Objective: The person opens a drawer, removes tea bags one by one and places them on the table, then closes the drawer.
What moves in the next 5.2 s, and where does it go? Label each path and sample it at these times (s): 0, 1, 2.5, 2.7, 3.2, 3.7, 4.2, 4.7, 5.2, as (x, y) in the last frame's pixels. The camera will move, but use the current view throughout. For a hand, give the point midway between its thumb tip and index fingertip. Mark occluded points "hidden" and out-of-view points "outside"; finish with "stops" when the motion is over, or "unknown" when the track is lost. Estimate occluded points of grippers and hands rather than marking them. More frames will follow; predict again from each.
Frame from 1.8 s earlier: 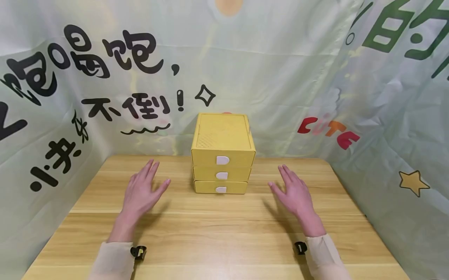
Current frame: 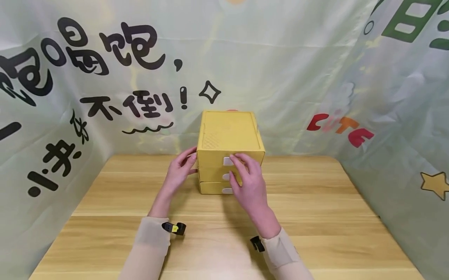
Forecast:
yellow drawer with white handle: (230, 159) (231, 161) (235, 186) (235, 190) (236, 194) stops
right hand: (234, 164) (235, 164) (237, 191) (236, 196) (237, 201) (247, 186) (257, 165) (253, 168) (251, 177)

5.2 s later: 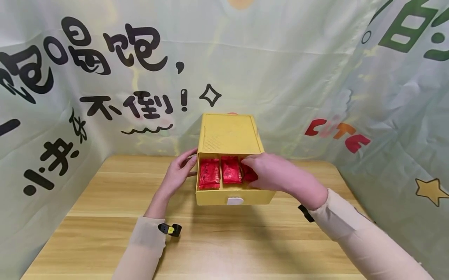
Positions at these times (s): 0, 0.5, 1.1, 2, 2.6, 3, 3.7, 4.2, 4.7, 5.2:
red tea bag: (250, 171) (248, 172) (248, 170) (246, 167) (250, 166) (254, 167) (262, 157) (276, 150) (278, 153) (273, 156)
right hand: (250, 179) (252, 181) (252, 175) (253, 169) (255, 169) (259, 169) (270, 167) (284, 160) (285, 161) (281, 162)

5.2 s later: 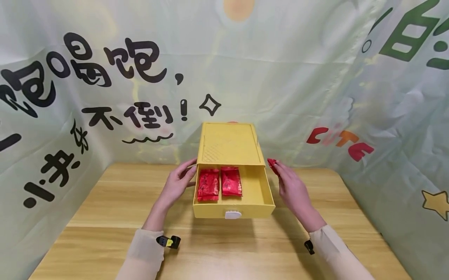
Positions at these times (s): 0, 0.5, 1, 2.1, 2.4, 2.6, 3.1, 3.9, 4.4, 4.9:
red tea bag: (273, 166) (270, 172) (270, 179) (272, 181) (271, 183) (274, 186) (274, 186) (274, 186) (274, 186) hidden
right hand: (282, 171) (277, 174) (278, 182) (273, 187) (275, 186) (275, 185) (278, 180) (273, 177) (260, 183) (248, 186)

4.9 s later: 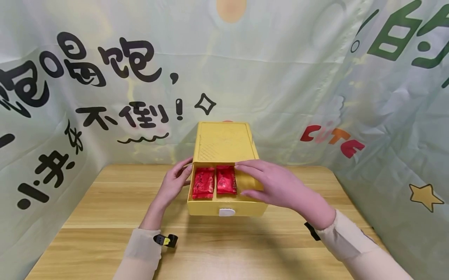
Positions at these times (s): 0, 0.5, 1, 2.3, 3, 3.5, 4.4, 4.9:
red tea bag: (226, 180) (226, 180) (226, 181) (225, 180) (226, 179) (233, 178) (242, 174) (248, 173)
right hand: (243, 183) (232, 187) (228, 186) (226, 182) (230, 180) (236, 178) (249, 175) (255, 174)

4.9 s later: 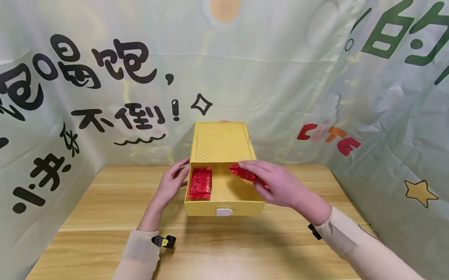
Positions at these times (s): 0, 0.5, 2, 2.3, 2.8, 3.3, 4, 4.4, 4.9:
red tea bag: (245, 173) (253, 174) (275, 170) (278, 171) (281, 175) (283, 179) (281, 181) stops
right hand: (252, 174) (260, 175) (284, 174) (287, 176) (290, 179) (291, 181) (288, 182) (284, 184) (284, 187)

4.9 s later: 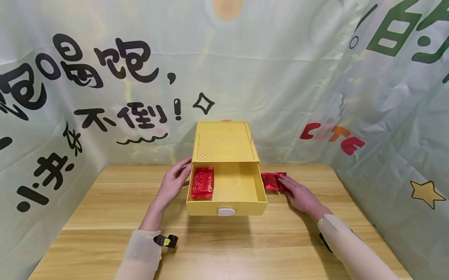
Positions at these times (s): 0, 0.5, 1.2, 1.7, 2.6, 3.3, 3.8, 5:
right hand: (286, 186) (292, 185) (287, 175) (275, 169) (240, 167) (218, 182) (209, 188) (202, 192)

